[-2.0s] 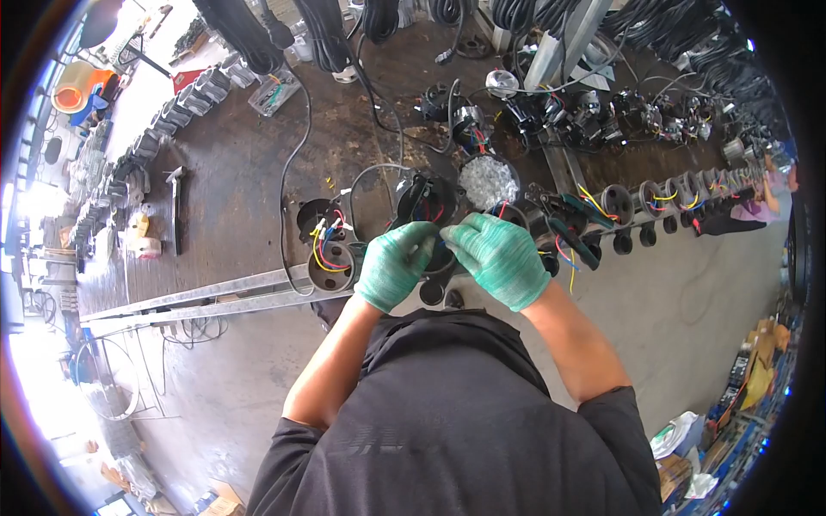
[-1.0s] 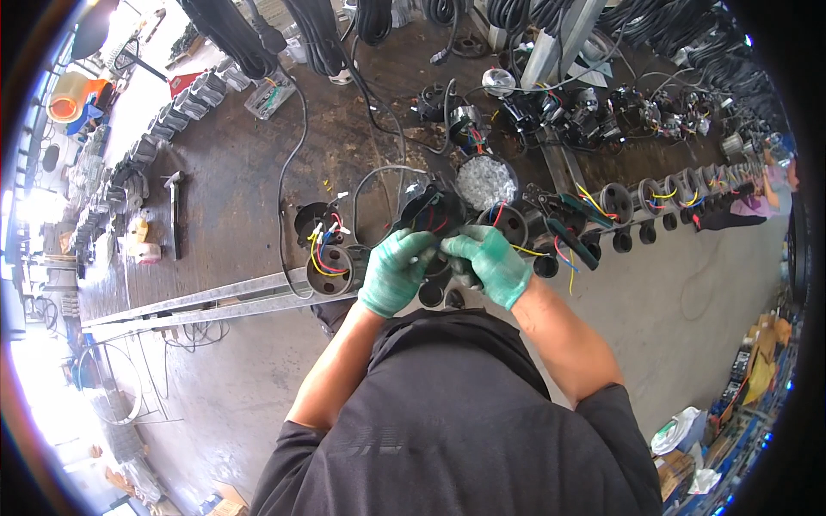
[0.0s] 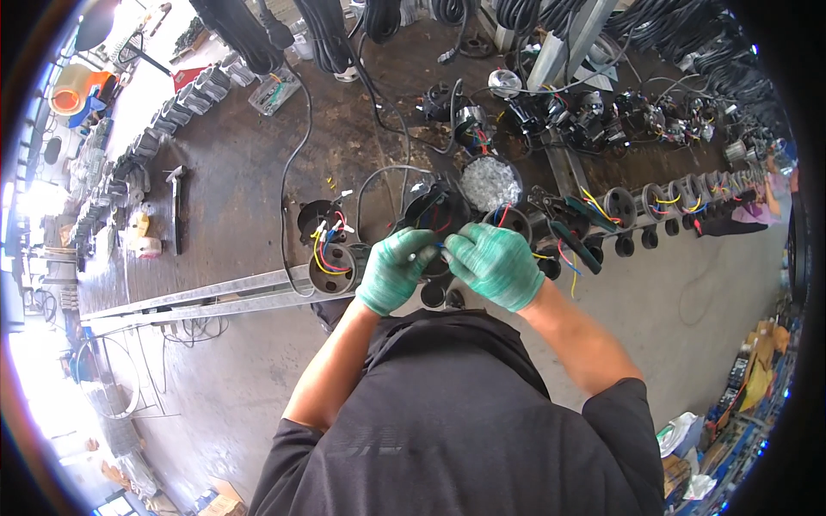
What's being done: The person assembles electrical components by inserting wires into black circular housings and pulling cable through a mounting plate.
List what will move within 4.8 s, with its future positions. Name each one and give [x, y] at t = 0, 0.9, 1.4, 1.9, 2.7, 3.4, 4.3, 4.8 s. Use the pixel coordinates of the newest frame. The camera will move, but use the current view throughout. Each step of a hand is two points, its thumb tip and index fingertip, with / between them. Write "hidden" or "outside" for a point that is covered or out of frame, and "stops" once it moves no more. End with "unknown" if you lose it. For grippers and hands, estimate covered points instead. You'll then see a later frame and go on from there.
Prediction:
green-handled crimping pliers: [570, 224] [570, 224] [570, 224] [570, 224] [570, 224] [556, 214] [455, 263] [449, 260]
right hand: [454, 251]/[457, 245] [449, 239]/[451, 240] [486, 184]/[483, 182] [497, 158]/[480, 152] [447, 231]/[443, 216] [557, 243]/[571, 187] [464, 288]/[468, 238] [452, 287]/[461, 248]

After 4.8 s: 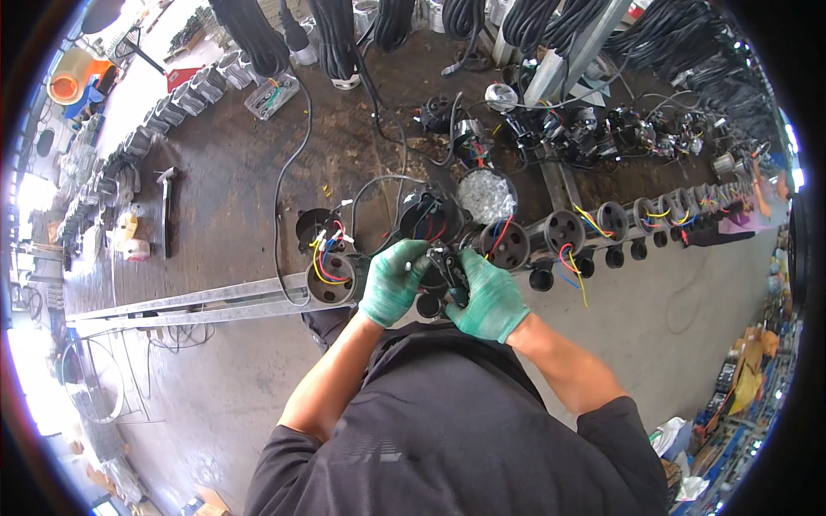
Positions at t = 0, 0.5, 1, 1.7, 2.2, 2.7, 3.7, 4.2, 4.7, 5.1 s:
black circular housing cover with cable and wires: [430, 218] [430, 218] [430, 218] [396, 208] [398, 213] [401, 214] [410, 224] stops
green-handled crimping pliers: [449, 272] [475, 266] [553, 232] [574, 228] stops
left hand: [427, 259]/[428, 245] [432, 255]/[429, 243] [431, 259]/[422, 242] [408, 233]/[401, 217] [401, 240]/[405, 224] [412, 257]/[421, 243] [412, 266]/[428, 247] [417, 269]/[431, 255] stops
right hand: [450, 298]/[459, 260] [487, 305]/[472, 231] [545, 224]/[550, 204] [422, 234]/[424, 223] [413, 268]/[424, 251] [445, 283]/[437, 272] [446, 259]/[444, 251] [442, 260]/[433, 266] [445, 268]/[441, 256] [451, 255]/[453, 244]

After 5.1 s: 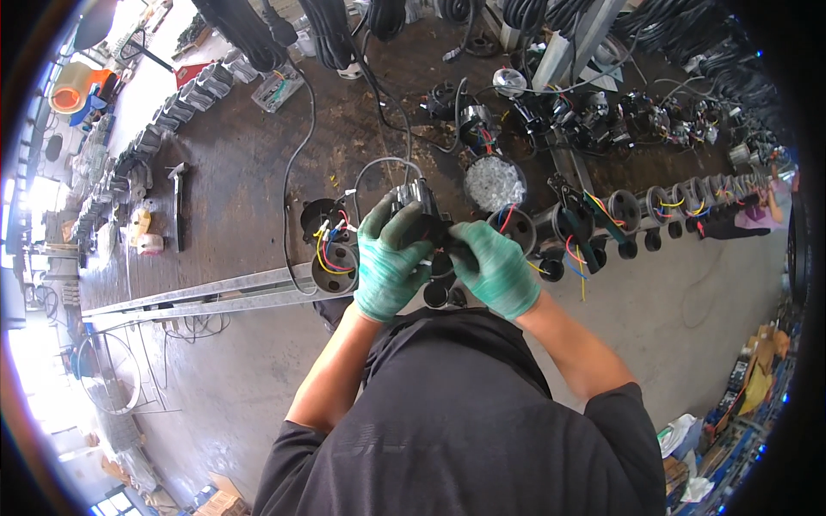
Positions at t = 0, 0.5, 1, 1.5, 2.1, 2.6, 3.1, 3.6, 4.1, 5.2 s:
green-handled crimping pliers: [580, 218] [580, 218] [580, 218] [580, 218] [580, 218] [580, 218] [580, 218] [580, 218] [580, 218] [466, 281]
small translucent wire cap: hidden hidden hidden hidden hidden [487, 213] [451, 246] hidden hidden [441, 251]
left hand: [418, 260]/[429, 246] [416, 261]/[432, 245] [434, 260]/[439, 233] [429, 257]/[438, 245] [441, 256]/[448, 242] [432, 250]/[441, 229] [433, 251]/[441, 230] [433, 252]/[440, 229] [428, 252]/[436, 234] [419, 258]/[433, 239]
right hand: [452, 246]/[455, 234] [448, 253]/[442, 259] [453, 258]/[447, 247] [473, 192]/[473, 183] [502, 191]/[499, 186] [486, 228]/[475, 214] [458, 252]/[453, 238] [452, 247]/[450, 237] [448, 244]/[458, 234] [474, 315]/[480, 267]

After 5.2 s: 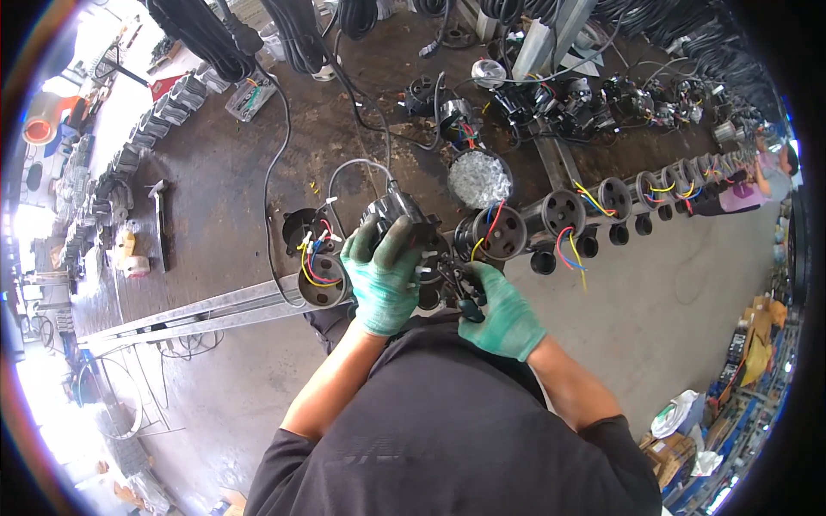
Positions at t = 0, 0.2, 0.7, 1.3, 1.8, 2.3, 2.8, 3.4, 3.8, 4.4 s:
black circular housing cover with cable and wires: [398, 222] [395, 222] [397, 223] [384, 209] [394, 215] [394, 208] [384, 210] [377, 212] stops
black circular housing cover with cable and wires: [422, 97] [422, 97] [422, 97] [422, 97] [422, 97] [422, 97] [422, 97] [422, 97] [443, 96] [509, 94]
green-handled crimping pliers: [458, 284] [447, 284] [444, 280] [558, 238] [648, 187] stops
round bowl of translucent wire caps: [479, 179] [479, 179] [479, 179] [479, 179] [479, 179] [479, 179] [494, 182] [549, 167] stops
left hand: [408, 262]/[421, 243] [408, 259]/[423, 242] [410, 260]/[422, 238] [386, 234]/[383, 228] [396, 221]/[380, 187] [429, 228]/[426, 215] [428, 230]/[426, 220] [442, 234]/[437, 225] [446, 233]/[440, 227] [433, 228]/[420, 209]
right hand: [469, 316]/[471, 266] [452, 315]/[453, 260] [444, 304]/[441, 265] [546, 260]/[546, 195] [638, 181]/[647, 163] [531, 160]/[523, 145] [526, 171]/[521, 169] [492, 112]/[482, 109] [510, 94]/[520, 96] [520, 55]/[535, 71]

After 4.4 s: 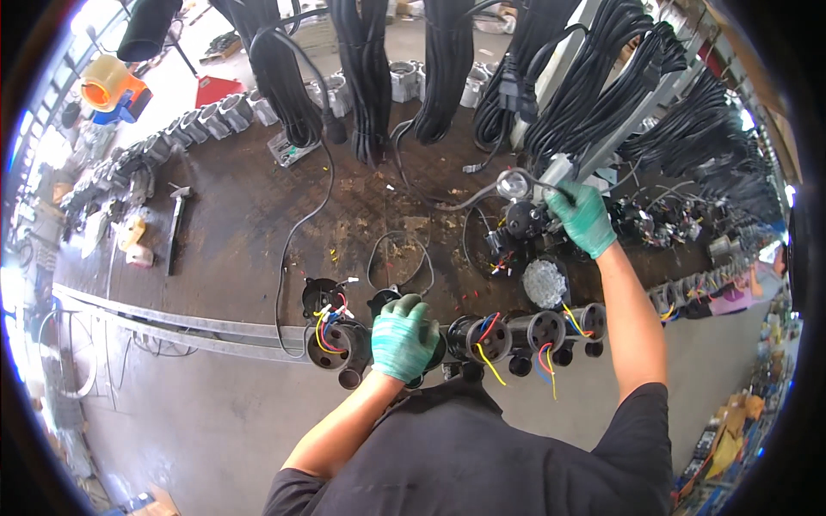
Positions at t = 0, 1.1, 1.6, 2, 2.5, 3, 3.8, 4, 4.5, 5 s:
black circular housing cover with cable and wires: [527, 219] [556, 362] [339, 484] outside [379, 439] [451, 201] [475, 317] [475, 322] [482, 328] [474, 326]
coiled black power cable: [445, 64] [445, 64] [445, 64] [429, 47] [484, 136] stops
left hand: [433, 323]/[426, 305] [568, 324]/[570, 316] [273, 474]/[302, 469] [236, 495]/[264, 487] [302, 422]/[339, 414] [442, 191]/[464, 175] [479, 340]/[461, 290] [472, 331]/[476, 297] [476, 326]/[480, 307] [469, 323]/[465, 300]
right hand: [545, 191]/[554, 203] [661, 189]/[624, 217] [459, 84]/[448, 79] [437, 35]/[428, 42] [552, 167]/[555, 169] [558, 204]/[561, 183] [501, 326]/[500, 311] [498, 332]/[497, 317] [488, 320]/[494, 311] [531, 269]/[534, 246]

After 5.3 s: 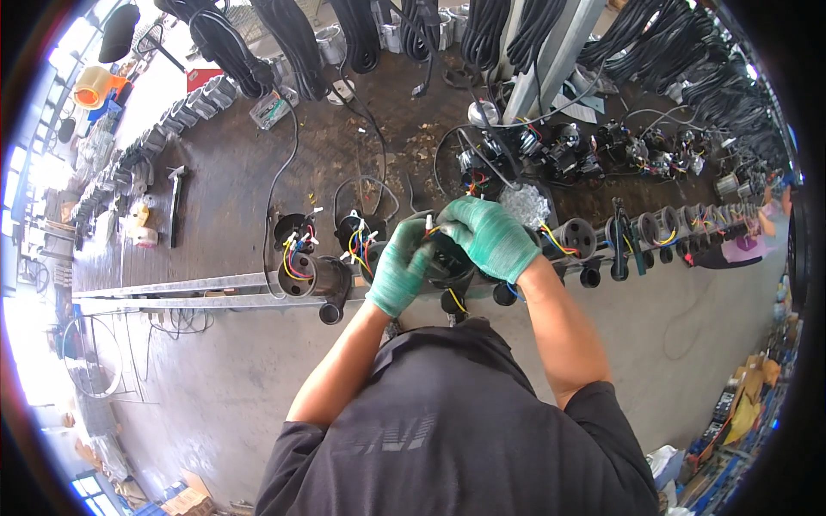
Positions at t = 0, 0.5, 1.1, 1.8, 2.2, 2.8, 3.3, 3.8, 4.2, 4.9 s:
black circular housing cover with cable and wires: [445, 252] [447, 257] [446, 256] [417, 226] [414, 222] [435, 226] [428, 234] [423, 235] stops
left hand: [432, 245]/[430, 220] [436, 248]/[440, 235] [426, 249]/[433, 235] [408, 236]/[416, 237] [439, 259]/[443, 248] [450, 274]/[456, 260] [455, 285]/[460, 268] stops
right hand: [446, 226]/[445, 217] [441, 236]/[448, 229] [464, 234]/[461, 228] [455, 242]/[454, 216] [478, 305]/[479, 290] [483, 276]/[474, 264] [473, 283]/[474, 272] [464, 281]/[461, 286] [474, 286]/[466, 271] [468, 286]/[467, 278]

